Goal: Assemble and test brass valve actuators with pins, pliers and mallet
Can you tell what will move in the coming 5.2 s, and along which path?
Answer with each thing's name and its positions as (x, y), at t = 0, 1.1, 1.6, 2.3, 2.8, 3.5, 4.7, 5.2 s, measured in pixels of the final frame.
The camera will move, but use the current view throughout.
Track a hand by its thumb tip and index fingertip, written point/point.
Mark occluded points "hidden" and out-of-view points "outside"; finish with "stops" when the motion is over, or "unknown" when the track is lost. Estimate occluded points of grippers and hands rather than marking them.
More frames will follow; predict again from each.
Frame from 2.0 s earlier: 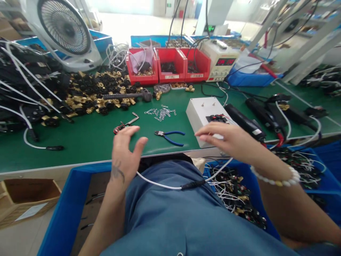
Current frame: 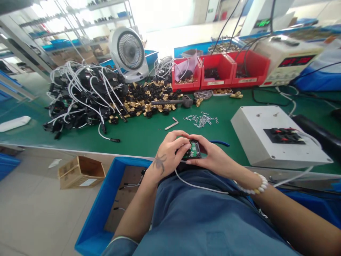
black actuator with white cable: (192, 150) (183, 139) (183, 139) (183, 139) (183, 138) (186, 137) (202, 157) hidden
brass valve with black collar: hidden (124, 125) (205, 162) (218, 167) (219, 169) (202, 170) hidden (204, 175)
left hand: (189, 144)/(191, 148) (128, 126)/(124, 125) (202, 169)/(210, 150) (209, 173)/(209, 160) (191, 146)/(184, 135) (172, 126)/(186, 126) (221, 182)/(200, 133) unknown
right hand: (185, 161)/(184, 139) (190, 161)/(187, 158) (217, 172)/(199, 153) (224, 187)/(210, 161) (219, 184)/(217, 159) (211, 182)/(196, 160) (214, 182)/(194, 164) (215, 189)/(196, 163)

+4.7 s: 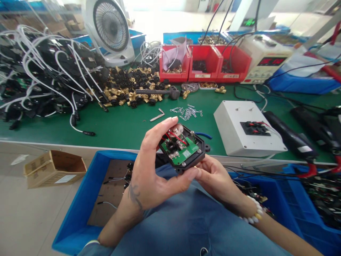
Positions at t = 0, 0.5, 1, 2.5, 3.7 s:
black actuator with white cable: (181, 146) hidden hidden (173, 134) (178, 136)
brass valve with black collar: hidden (184, 164) (183, 163) (185, 162) (187, 157)
right hand: (192, 171)/(176, 154) (192, 177)/(178, 153) (191, 173)/(179, 152) (192, 169)/(179, 152) (185, 165)/(179, 147)

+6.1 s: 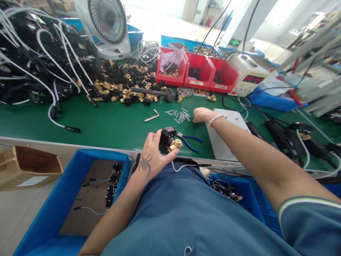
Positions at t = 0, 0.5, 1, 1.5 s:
black actuator with white cable: (168, 136) (170, 138) (172, 141) (171, 144)
brass valve with black collar: (175, 144) (180, 150) (184, 157) (181, 156)
small metal retaining pin: hidden (178, 134) (179, 144) (176, 145)
left hand: (176, 149)/(165, 131) (180, 154)/(168, 127) (187, 161)/(173, 128) (182, 159)/(173, 131)
right hand: (192, 119)/(192, 119) (184, 130)/(179, 133) (187, 136)/(181, 146) (182, 137)/(175, 140)

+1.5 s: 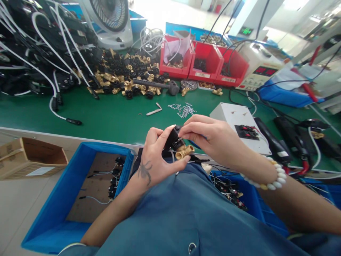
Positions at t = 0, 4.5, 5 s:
black actuator with white cable: (173, 139) (173, 131) (174, 131)
brass valve with black collar: (183, 151) (177, 143) (177, 142)
blue-handled pliers: hidden (195, 132) (214, 117)
small metal retaining pin: (178, 139) (175, 133) (175, 132)
left hand: (185, 154)/(176, 125) (178, 147)/(176, 124) (178, 147)/(175, 124)
right hand: (186, 131)/(178, 134) (202, 130)/(199, 126) (211, 122)/(209, 119)

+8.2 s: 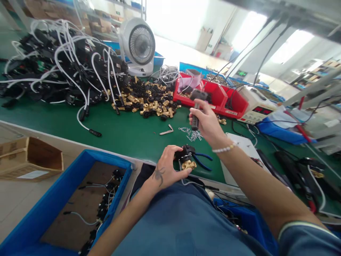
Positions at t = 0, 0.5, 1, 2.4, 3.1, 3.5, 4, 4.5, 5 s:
dark gray mallet: (197, 107) (254, 142) hidden (242, 147) (237, 147) (212, 161) (224, 153) (241, 147) (212, 161)
left hand: (189, 169)/(183, 151) (191, 168)/(186, 155) stops
right hand: (190, 109)/(193, 101) (249, 155)/(235, 162) unknown

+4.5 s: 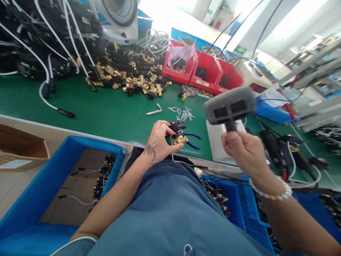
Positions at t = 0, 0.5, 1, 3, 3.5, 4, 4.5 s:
blue-handled pliers: (191, 139) (191, 139) (191, 139) (235, 122) (194, 138) (226, 117) (238, 116)
dark gray mallet: (231, 121) (200, 139) (185, 102) (165, 103) stops
right hand: (216, 133)/(221, 148) (201, 145)/(216, 156) (181, 99)/(179, 93) (210, 128)/(205, 121) (198, 135)/(194, 131) (214, 122)/(211, 118) (213, 123)/(210, 120)

